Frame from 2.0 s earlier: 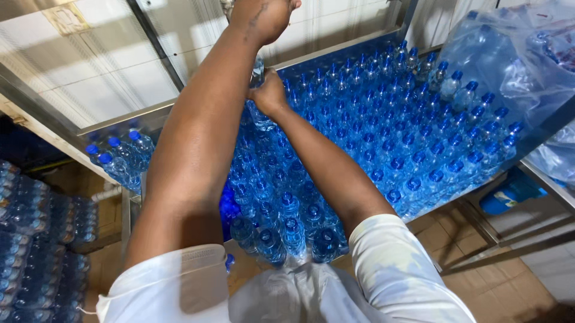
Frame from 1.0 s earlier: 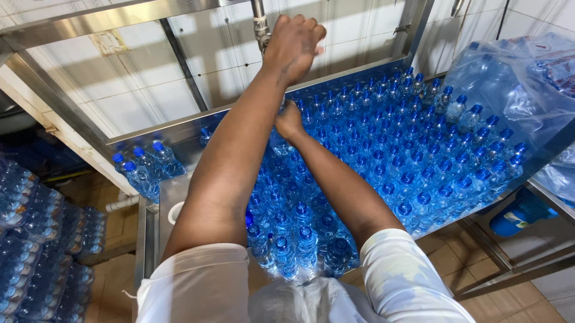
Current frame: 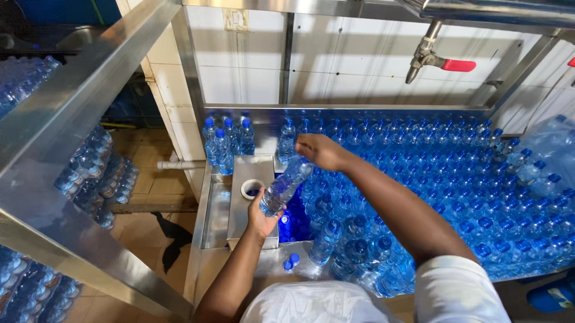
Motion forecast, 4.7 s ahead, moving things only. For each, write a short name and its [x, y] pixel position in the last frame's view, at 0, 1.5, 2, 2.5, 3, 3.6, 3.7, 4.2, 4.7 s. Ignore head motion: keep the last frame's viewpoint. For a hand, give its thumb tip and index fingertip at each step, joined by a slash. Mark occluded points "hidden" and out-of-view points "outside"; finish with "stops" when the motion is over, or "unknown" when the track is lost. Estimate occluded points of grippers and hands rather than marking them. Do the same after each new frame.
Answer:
clear blue water bottle: [286, 186] [279, 193] [293, 195] [221, 170] [204, 149] stops
blue bottle cap: [295, 258] [295, 258] [295, 258] [295, 258] [295, 258] [295, 258] [295, 258] [294, 257] [283, 215]
blue bottle cap: [287, 266] [287, 266] [287, 266] [287, 266] [287, 266] [287, 266] [287, 266] [284, 246] [280, 226]
left hand: [262, 182]/[277, 189] [257, 186]/[264, 194] [284, 222]/[278, 205] [237, 171]/[216, 163] [217, 142]/[190, 139] [217, 168]/[199, 165] [233, 187]/[223, 182] [305, 267]/[298, 250] [287, 218]/[287, 220]
right hand: [295, 152]/[296, 153] [308, 177]/[310, 174] [321, 179]/[322, 190] [235, 178]/[236, 155] [297, 230]/[293, 221] [299, 233]/[295, 226] [298, 233]/[294, 226] [299, 232]/[298, 221] [281, 221]/[279, 208]

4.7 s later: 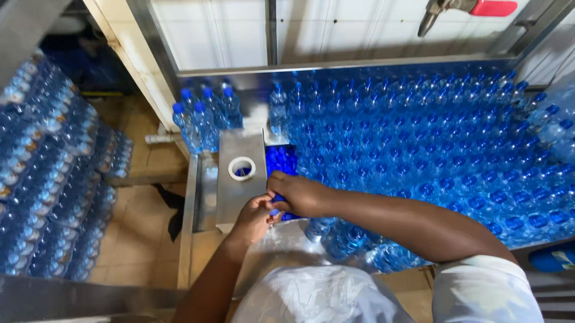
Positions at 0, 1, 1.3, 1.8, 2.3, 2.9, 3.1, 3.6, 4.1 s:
clear blue water bottle: [279, 109] [273, 115] [258, 93] [279, 168] [275, 165] [287, 177] [277, 177] [275, 168] [250, 117]
blue bottle cap: [273, 213] [256, 258] [253, 260] [253, 260] [253, 260] [253, 260] [253, 260] [253, 260] hidden
left hand: [280, 205]/[281, 206] [257, 257]/[263, 255] [218, 180]/[233, 167] [254, 162]/[268, 168] [239, 159]/[247, 164] [253, 177]/[258, 178] [248, 165]/[256, 176] [274, 197]/[259, 176] [277, 264]/[281, 253]
right hand: [271, 214]/[268, 199] [275, 92]/[273, 86] [253, 85]/[261, 75] [293, 147]/[294, 145] [330, 148]/[319, 145] [325, 150]/[318, 158] [316, 174]/[319, 156] [300, 134]/[308, 150] [242, 97]/[248, 87]

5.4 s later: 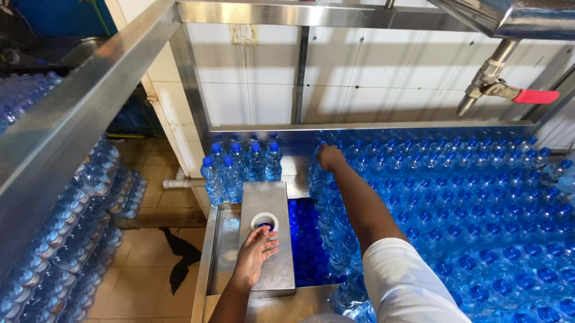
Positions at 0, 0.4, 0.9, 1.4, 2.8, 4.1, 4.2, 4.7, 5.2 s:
clear blue water bottle: [318, 170] [309, 171] [305, 209] [289, 229] [293, 169] stops
handful of blue bottle caps: hidden hidden hidden hidden hidden [295, 218] [290, 217] [275, 247] [272, 250]
left hand: [268, 230]/[273, 227] [258, 216]/[264, 217] [289, 227]/[277, 214] [258, 219]/[267, 231] [284, 237]/[264, 215] [300, 205]/[300, 207] [290, 205]/[294, 206] [282, 248]/[284, 242] [287, 250]/[282, 235]
right hand: [310, 160]/[318, 156] [305, 154]/[307, 151] [335, 174]/[322, 182] [316, 218]/[319, 211] [286, 157]/[290, 149] [290, 231]/[290, 211] [285, 233]/[281, 213] [293, 171]/[293, 179] [320, 148]/[318, 141]

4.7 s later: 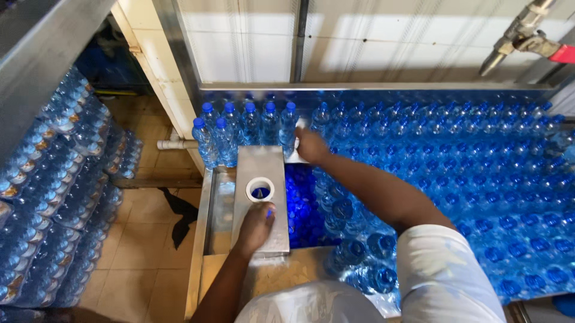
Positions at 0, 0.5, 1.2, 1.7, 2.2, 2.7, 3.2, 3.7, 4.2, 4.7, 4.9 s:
clear blue water bottle: [322, 121] [316, 132] [311, 179] [303, 194] [301, 201] [291, 196] [316, 177] [306, 133] [308, 128] stops
handful of blue bottle caps: [270, 213] [267, 217] hidden hidden [266, 243] [266, 243] [267, 232] [268, 223] [265, 192] [265, 214] [265, 222]
left hand: [277, 214]/[279, 208] [282, 217]/[277, 202] [267, 177]/[277, 182] [264, 190]/[278, 194] [257, 183]/[272, 196] [245, 181]/[262, 186] [310, 224]/[306, 202] [276, 231]/[278, 214] [267, 181]/[263, 178] [275, 226]/[279, 216] [276, 228]/[276, 211]
right hand: [289, 137]/[290, 145] [319, 112]/[317, 103] [352, 149]/[336, 139] [346, 165]/[338, 168] [340, 178]/[349, 168] [340, 191]/[346, 187] [334, 142]/[337, 155] [302, 113]/[309, 108] [260, 200]/[248, 185] [349, 116]/[347, 109] [333, 121]/[347, 106]

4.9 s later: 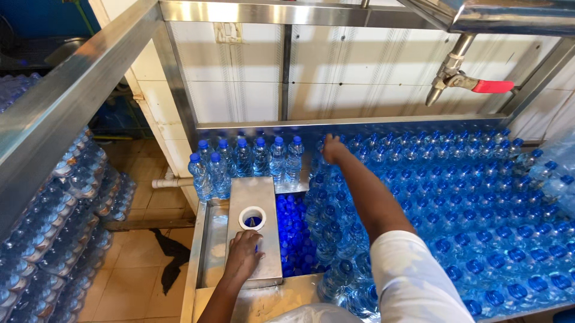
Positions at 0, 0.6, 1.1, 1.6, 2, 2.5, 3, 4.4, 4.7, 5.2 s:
clear blue water bottle: [322, 161] [316, 164] [281, 193] [290, 214] [280, 217] [290, 211] [289, 170] [280, 172] stops
clear blue water bottle: hidden hidden hidden [323, 154] [323, 154] [323, 154] [323, 154] [314, 157] [319, 139] [252, 226]
left hand: [267, 254]/[267, 237] [261, 236]/[260, 226] [235, 194]/[269, 199] [261, 219]/[263, 211] [247, 217]/[257, 220] [282, 235]/[270, 211] [257, 253]/[263, 248] [269, 240]/[255, 223] [273, 242]/[257, 223] [278, 232]/[251, 215]
right hand: [316, 151]/[328, 138] [304, 145]/[310, 142] [298, 171]/[294, 161] [322, 175]/[317, 184] [305, 193]/[311, 191] [310, 176]/[313, 191] [277, 158]/[285, 149] [315, 135]/[312, 132] [307, 129]/[305, 124] [244, 222]/[244, 214]

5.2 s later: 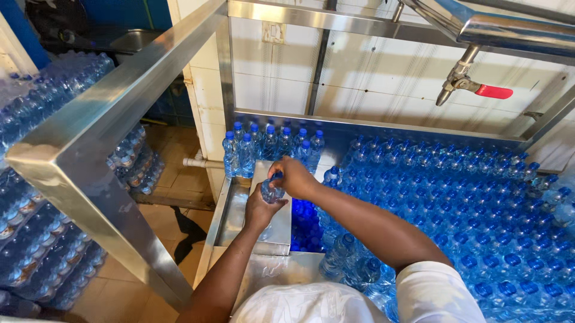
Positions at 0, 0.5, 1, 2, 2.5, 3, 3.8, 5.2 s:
clear blue water bottle: [273, 188] [278, 206] [279, 204] [281, 208] [303, 179] [308, 189] [297, 187] [328, 152]
left hand: [294, 200]/[272, 183] [301, 202]/[287, 189] [297, 203]/[284, 192] [296, 213]/[282, 185] [275, 180]/[276, 171] [278, 183]/[280, 188] [261, 183]/[267, 191] [280, 214]/[270, 200]
right hand: [267, 186]/[267, 180] [244, 195]/[258, 187] [251, 189]/[258, 185] [272, 188]/[269, 182] [336, 156]/[326, 162] [341, 175]/[340, 174] [323, 178]/[332, 174] [327, 138]/[336, 124]

